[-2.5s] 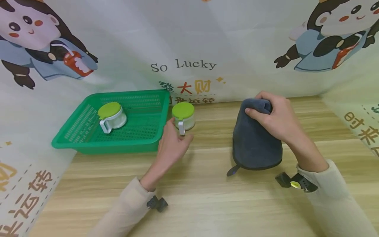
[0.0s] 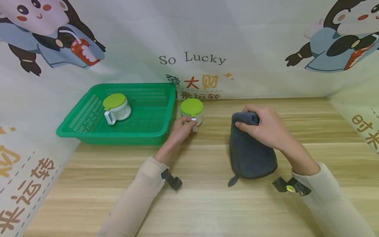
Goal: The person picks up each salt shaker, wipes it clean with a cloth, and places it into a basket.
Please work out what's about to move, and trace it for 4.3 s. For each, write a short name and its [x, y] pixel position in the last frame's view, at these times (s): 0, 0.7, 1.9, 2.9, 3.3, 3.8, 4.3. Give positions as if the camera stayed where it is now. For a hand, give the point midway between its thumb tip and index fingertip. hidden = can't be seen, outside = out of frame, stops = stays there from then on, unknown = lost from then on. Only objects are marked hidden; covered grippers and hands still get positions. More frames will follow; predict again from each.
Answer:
salt shaker with green lid: [192, 112] [194, 113] [202, 115] [219, 114] stops
dark gray cloth: [251, 149] [249, 153] [249, 153] [249, 154] [249, 154] stops
left hand: [191, 123] [193, 123] [194, 120] [207, 123] stops
right hand: [230, 123] [226, 127] [226, 126] [226, 128] [226, 128] [225, 129] [224, 131]

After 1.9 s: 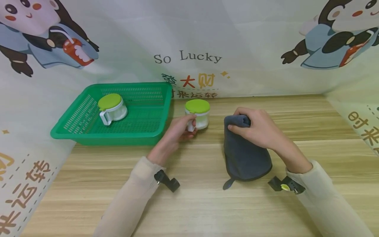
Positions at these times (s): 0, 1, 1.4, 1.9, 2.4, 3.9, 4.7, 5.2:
salt shaker with green lid: [198, 114] [215, 113] [214, 112] [214, 112] [214, 113] [214, 116] stops
dark gray cloth: [246, 151] [246, 152] [246, 153] [246, 154] [245, 155] [244, 162] stops
left hand: [190, 120] [203, 122] [203, 122] [202, 122] [202, 123] [203, 125] stops
right hand: [222, 125] [223, 127] [222, 127] [221, 128] [220, 130] [216, 136] [216, 139] [216, 139]

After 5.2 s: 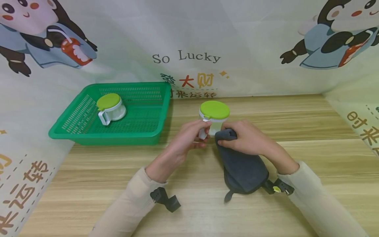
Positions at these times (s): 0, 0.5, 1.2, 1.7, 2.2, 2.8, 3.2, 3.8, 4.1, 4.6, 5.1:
dark gray cloth: [242, 164] [242, 164] [241, 165] [242, 166] [241, 168] [241, 168] [241, 167] [241, 166] [242, 154] [233, 156] [236, 152]
right hand: [214, 139] [214, 140] [213, 141] [214, 142] [212, 144] [212, 144] [212, 143] [213, 140] [219, 127] [216, 122] [219, 121]

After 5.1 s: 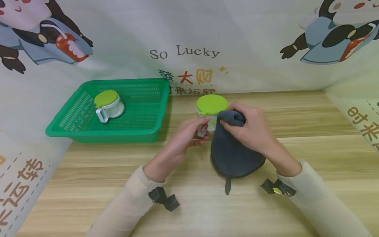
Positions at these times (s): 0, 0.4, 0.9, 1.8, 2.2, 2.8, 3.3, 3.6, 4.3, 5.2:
salt shaker with green lid: [211, 111] [211, 110] [210, 110] [208, 108] [209, 108] [203, 104] [208, 107] [212, 109] [242, 140] [233, 131]
dark gray cloth: [235, 149] [235, 145] [234, 142] [233, 141] [230, 148] [226, 128] [234, 121] [236, 122] [225, 116] [257, 131]
left hand: [201, 124] [200, 123] [199, 122] [198, 121] [199, 123] [194, 118] [196, 120] [197, 121] [204, 137] [200, 134]
right hand: [218, 118] [219, 116] [219, 114] [219, 113] [216, 117] [219, 107] [223, 100] [226, 98] [229, 110] [235, 108]

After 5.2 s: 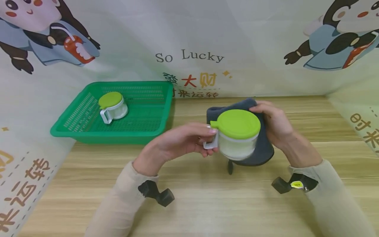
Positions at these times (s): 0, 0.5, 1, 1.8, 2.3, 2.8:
salt shaker with green lid: [237, 134] [241, 139] [242, 143] [208, 103] [161, 89] [141, 103]
dark gray cloth: [261, 134] [262, 145] [228, 118] [235, 131] [250, 126] [257, 140]
left hand: [204, 137] [205, 140] [206, 140] [198, 120] [157, 101] [140, 107]
right hand: [239, 112] [235, 113] [231, 115] [225, 110] [252, 99] [253, 112]

